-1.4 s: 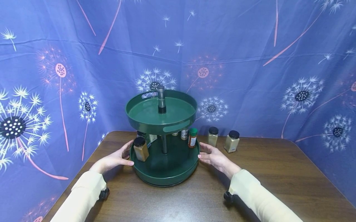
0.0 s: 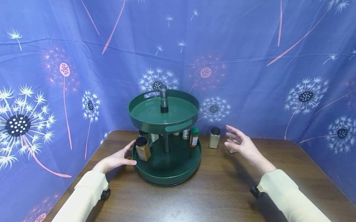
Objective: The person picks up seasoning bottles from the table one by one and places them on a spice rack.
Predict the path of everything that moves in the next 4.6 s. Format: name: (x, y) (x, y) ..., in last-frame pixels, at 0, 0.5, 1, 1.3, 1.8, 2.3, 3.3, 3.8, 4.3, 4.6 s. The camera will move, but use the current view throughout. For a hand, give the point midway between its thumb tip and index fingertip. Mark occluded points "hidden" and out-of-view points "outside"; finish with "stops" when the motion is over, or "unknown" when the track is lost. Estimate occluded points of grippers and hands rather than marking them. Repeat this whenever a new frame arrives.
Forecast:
beige spice jar with black lid and label: (233, 144) (233, 144) (233, 144) (233, 144) (233, 142) (234, 142) (234, 140) (236, 134) (233, 128) (228, 126)
right hand: (230, 135) (242, 130) (243, 132) (243, 135) (240, 137) (240, 138) (240, 136) (242, 129) (240, 123) (234, 120)

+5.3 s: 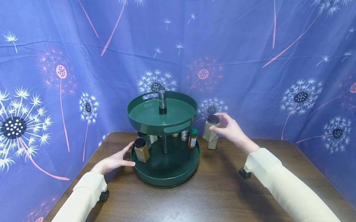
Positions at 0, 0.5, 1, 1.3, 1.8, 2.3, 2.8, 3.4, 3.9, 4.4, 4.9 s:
beige spice jar with black lid and label: (211, 128) (202, 132) (195, 136) (193, 139) (192, 144) (193, 146) stops
right hand: (217, 121) (206, 125) (200, 131) (197, 135) (196, 140) (197, 142) (197, 143) (201, 136) (208, 129) (217, 127) (222, 130)

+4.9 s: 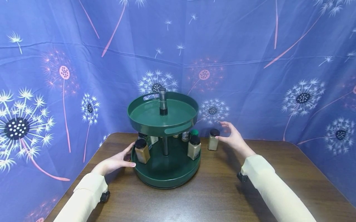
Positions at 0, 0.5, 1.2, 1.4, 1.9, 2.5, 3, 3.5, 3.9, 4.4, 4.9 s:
pale green spice jar with black lid: (214, 140) (214, 140) (213, 139) (214, 139) (213, 139) (214, 137) (218, 134) (217, 133) (214, 130) (208, 130) (199, 137)
right hand: (222, 130) (222, 134) (217, 136) (218, 136) (217, 136) (219, 134) (222, 131) (221, 128) (219, 125) (212, 125) (203, 131)

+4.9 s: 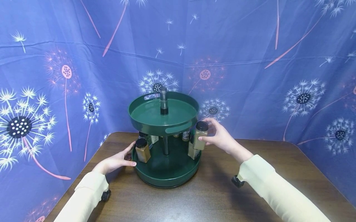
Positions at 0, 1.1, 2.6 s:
pale green spice jar with black lid: (200, 136) (191, 152) (190, 159)
right hand: (204, 130) (195, 148) (194, 157)

